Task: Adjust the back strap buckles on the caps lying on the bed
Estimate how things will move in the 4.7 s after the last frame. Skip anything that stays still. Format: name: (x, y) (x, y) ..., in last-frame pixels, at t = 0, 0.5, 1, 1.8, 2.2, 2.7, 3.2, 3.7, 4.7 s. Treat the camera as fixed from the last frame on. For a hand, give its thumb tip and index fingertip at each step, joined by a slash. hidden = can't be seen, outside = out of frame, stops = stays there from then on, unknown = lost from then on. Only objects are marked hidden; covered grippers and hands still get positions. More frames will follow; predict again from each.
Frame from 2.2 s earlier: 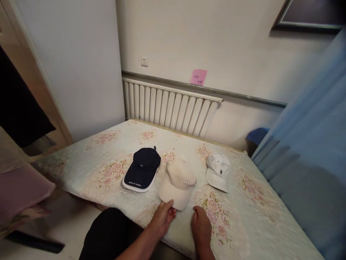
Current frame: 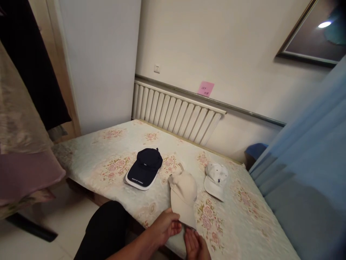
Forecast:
beige baseball cap: (183, 195) (186, 206) (189, 208) (164, 245) (169, 247) (180, 235) (188, 224) (188, 232) (188, 243)
left hand: (181, 219)/(181, 211) (174, 205)/(177, 207) (173, 179)/(174, 178) (186, 205)/(184, 206) (189, 206)/(185, 207) (187, 190)/(184, 191) (196, 192)/(192, 192) (198, 197)/(199, 195) (190, 202)/(192, 198)

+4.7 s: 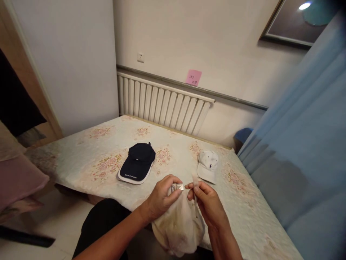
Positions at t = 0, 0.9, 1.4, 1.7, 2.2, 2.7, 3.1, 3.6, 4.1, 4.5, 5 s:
beige baseball cap: (179, 225) (177, 229) (177, 230) (177, 231) (176, 232) (176, 234) (176, 235) (175, 237) (174, 238) (173, 240) (172, 242)
left hand: (180, 190)/(182, 186) (177, 192)/(181, 190) (178, 193)/(182, 192) (178, 194)/(182, 192) (178, 195)/(182, 192) (179, 197)/(184, 193) (182, 199)/(186, 195) (183, 201)/(181, 196) (184, 204)/(182, 198) (183, 205)/(182, 200) (184, 208)/(182, 203)
right hand: (195, 185)/(189, 186) (190, 192)/(191, 205) (189, 193)/(193, 204) (189, 192)/(191, 204) (188, 193)/(189, 204) (187, 195)/(191, 205) (187, 195)/(191, 205) (185, 198)/(190, 207) (185, 198)/(187, 208) (184, 204)/(183, 204) (186, 205)/(183, 199)

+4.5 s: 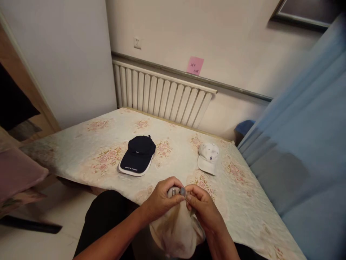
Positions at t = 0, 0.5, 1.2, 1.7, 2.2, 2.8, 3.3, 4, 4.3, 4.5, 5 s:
left hand: (184, 196)/(183, 192) (185, 200)/(183, 195) (186, 200)/(184, 196) (185, 200)/(183, 195) (185, 202)/(185, 194) (182, 195)/(178, 200) (175, 191)/(172, 197) (183, 196)/(179, 206) (182, 204)/(178, 207) (180, 205)/(178, 207) (169, 193)/(167, 195)
right hand: (185, 195)/(184, 196) (187, 196)/(185, 191) (187, 198)/(187, 191) (182, 205)/(184, 190) (185, 201)/(184, 191) (185, 203)/(184, 199) (188, 204)/(186, 201) (186, 209)/(182, 204) (184, 211)/(180, 205) (184, 217)/(181, 204) (198, 214)/(196, 217)

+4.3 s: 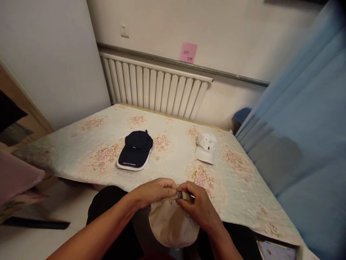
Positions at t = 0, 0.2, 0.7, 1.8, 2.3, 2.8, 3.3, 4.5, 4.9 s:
beige baseball cap: (173, 222) (172, 224) (169, 215) (171, 218) (172, 217) (170, 222) (169, 223) (168, 227) (168, 228)
left hand: (178, 193)/(175, 196) (176, 195)/(174, 197) (165, 184)/(164, 186) (163, 179)/(166, 192) (167, 199)/(169, 195) (174, 198)/(174, 196) (174, 191)/(178, 192) (173, 203)/(177, 199) (172, 204)/(177, 199)
right hand: (180, 199)/(177, 195) (180, 206)/(177, 194) (194, 201)/(193, 204) (197, 195)/(197, 200) (195, 195)/(195, 200) (179, 202)/(175, 193) (180, 200)/(176, 194) (178, 198)/(179, 199) (177, 200)/(178, 202)

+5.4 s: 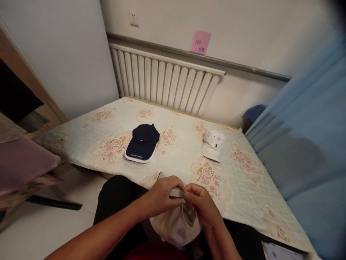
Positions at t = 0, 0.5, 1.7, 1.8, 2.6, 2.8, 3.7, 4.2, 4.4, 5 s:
beige baseball cap: (175, 221) (173, 221) (175, 220) (175, 220) (174, 221) (174, 220) (174, 221) (173, 217) (174, 216) (172, 213)
left hand: (183, 200)/(185, 194) (181, 199)/(182, 194) (182, 204)/(182, 198) (181, 206)/(182, 199) (180, 190)/(183, 194) (181, 190)/(183, 193) (182, 205)/(185, 198) (176, 194)/(179, 189) (173, 198)/(180, 193) (170, 187)/(176, 184)
right hand: (184, 193)/(186, 198) (183, 194)/(184, 198) (187, 200)/(188, 202) (188, 200)/(188, 202) (186, 198)/(188, 202) (186, 196)/(189, 201) (184, 200)/(186, 203) (191, 198)/(186, 206) (201, 192)/(196, 197) (191, 215)/(187, 208)

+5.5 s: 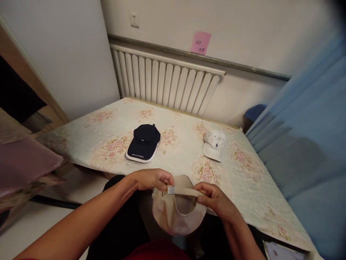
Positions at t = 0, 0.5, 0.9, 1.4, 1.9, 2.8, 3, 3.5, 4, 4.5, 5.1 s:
beige baseball cap: (178, 207) (180, 155) (173, 161) (169, 159) (167, 162) (166, 162) (166, 162) (165, 162) (165, 163) (165, 162) (166, 158)
left hand: (170, 194)/(173, 190) (173, 135)/(174, 133) (170, 153)/(174, 151) (170, 158)/(175, 155) (169, 160)/(172, 156) (163, 163)/(170, 157) (164, 163)/(170, 159) (166, 160)/(170, 158) (166, 163)/(168, 162) (167, 164)/(166, 162) (165, 159)/(169, 155)
right hand: (196, 200)/(193, 195) (194, 136)/(194, 136) (188, 156)/(188, 157) (178, 166)/(173, 160) (169, 160)/(171, 159) (170, 159)/(171, 158) (168, 160)/(167, 158) (168, 159)/(170, 160) (169, 156)/(173, 160) (169, 157)/(171, 160) (158, 179)/(158, 182)

